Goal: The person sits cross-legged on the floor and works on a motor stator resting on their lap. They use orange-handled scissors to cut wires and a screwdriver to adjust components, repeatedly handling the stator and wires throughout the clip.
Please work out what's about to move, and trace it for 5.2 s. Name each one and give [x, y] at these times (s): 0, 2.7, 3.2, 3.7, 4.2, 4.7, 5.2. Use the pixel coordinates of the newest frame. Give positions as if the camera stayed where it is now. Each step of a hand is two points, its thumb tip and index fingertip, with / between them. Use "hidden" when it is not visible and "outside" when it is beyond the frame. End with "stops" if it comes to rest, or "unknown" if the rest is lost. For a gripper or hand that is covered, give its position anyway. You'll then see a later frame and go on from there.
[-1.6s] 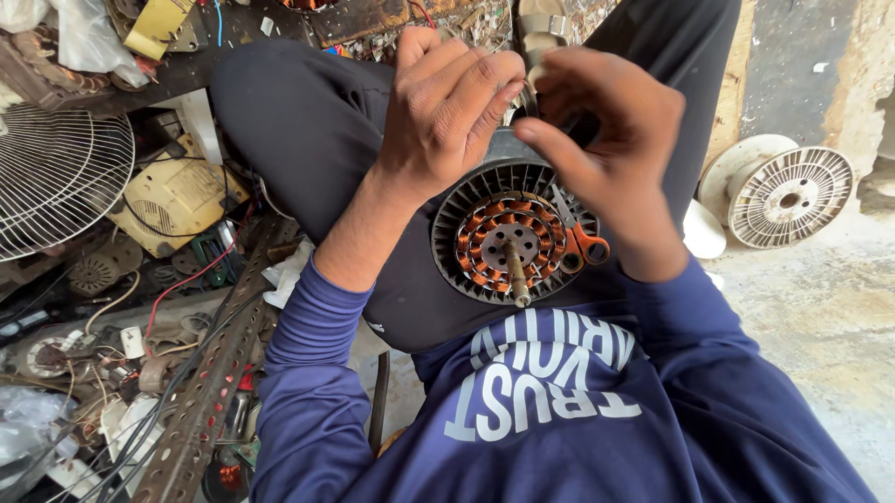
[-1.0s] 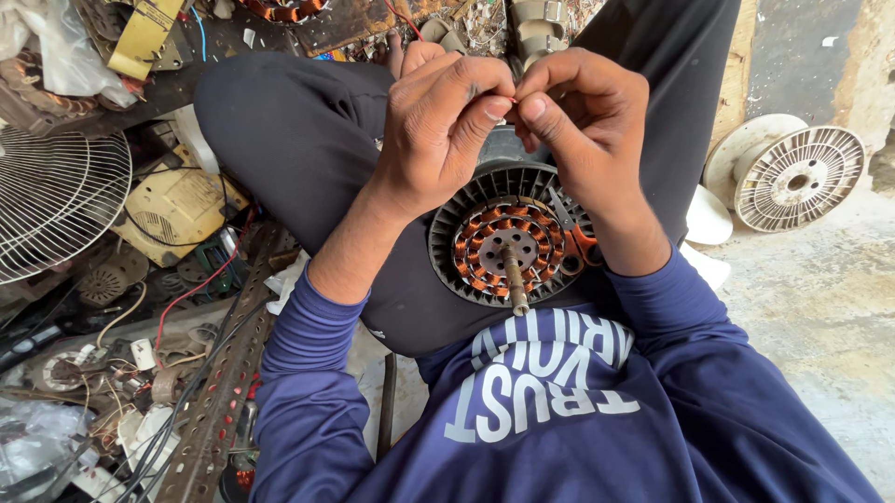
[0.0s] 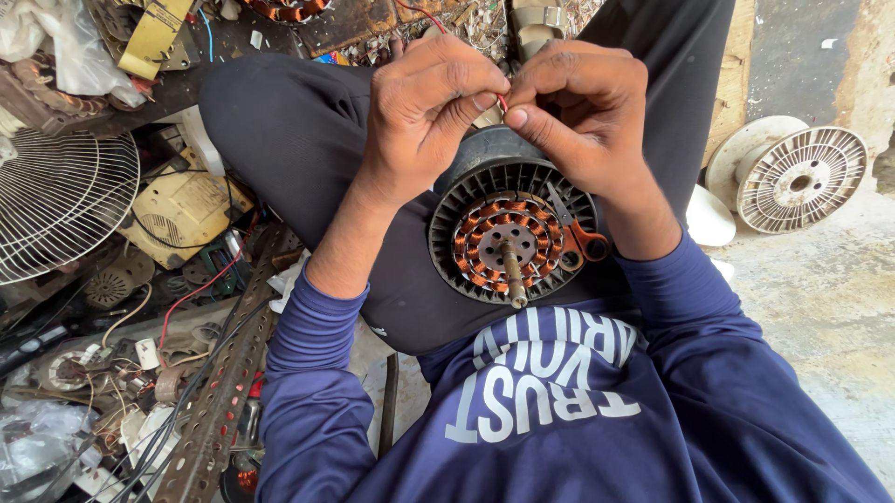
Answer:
red wire: [502, 102] hidden outside outside outside outside hidden
left hand: [504, 90]/[504, 83] outside outside outside outside outside outside

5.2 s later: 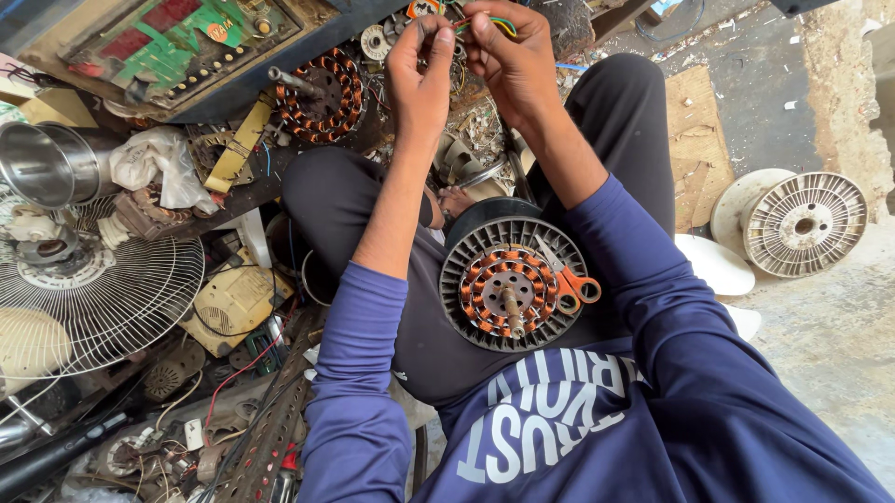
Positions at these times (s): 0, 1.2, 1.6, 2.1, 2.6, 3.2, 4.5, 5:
orange-handled scissors: [566, 278] [566, 278] [566, 278] [566, 278] [566, 278] [566, 278] [602, 264] [583, 271]
red wire: hidden [471, 66] hidden hidden hidden hidden hidden [488, 362]
green and yellow wire bundle: [496, 24] hidden hidden [536, 42] [493, 42] [473, 37] hidden hidden
left hand: [448, 33]/[453, 35] [391, 112]/[402, 119] [296, 94]/[304, 106] [494, 77]/[482, 40] [482, 56]/[481, 59] [455, 35]/[455, 46] [376, 90]/[378, 88] [398, 420]/[412, 403]
right hand: [480, 19]/[469, 9] outside outside [522, 42]/[518, 42] [509, 42]/[504, 47] [587, 223]/[593, 213] [601, 288]/[606, 258] [577, 272]/[563, 247]

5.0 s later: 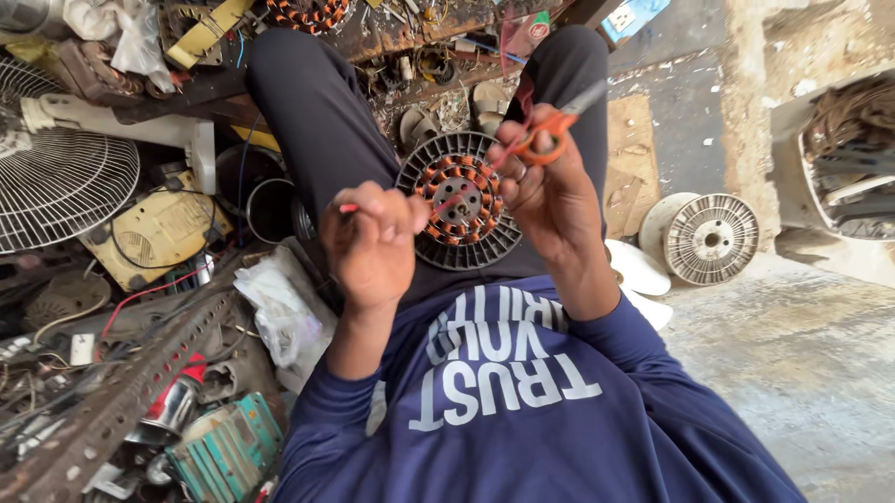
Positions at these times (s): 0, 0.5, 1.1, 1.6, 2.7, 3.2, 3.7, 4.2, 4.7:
orange-handled scissors: [555, 126] [620, 202] [572, 267] [535, 212] [530, 217] stops
red wire: [454, 200] [444, 288] [398, 281] [389, 285] [478, 309] [536, 277] [540, 275] [565, 290] [588, 265]
left hand: [360, 224]/[377, 212] [333, 240]/[335, 241] [507, 280]/[502, 270] [276, 285]/[236, 271] [450, 288]/[457, 285] [540, 283]/[531, 273] [505, 257]/[516, 271] [567, 296]/[555, 288] [549, 274]/[536, 263]
right hand: [549, 133]/[538, 119] [590, 207]/[600, 178] [580, 286]/[584, 261] [533, 226]/[542, 211] [518, 247]/[524, 240] [550, 276]/[532, 268] [545, 277]/[544, 287] [559, 293]/[566, 295] [604, 259]/[600, 264]

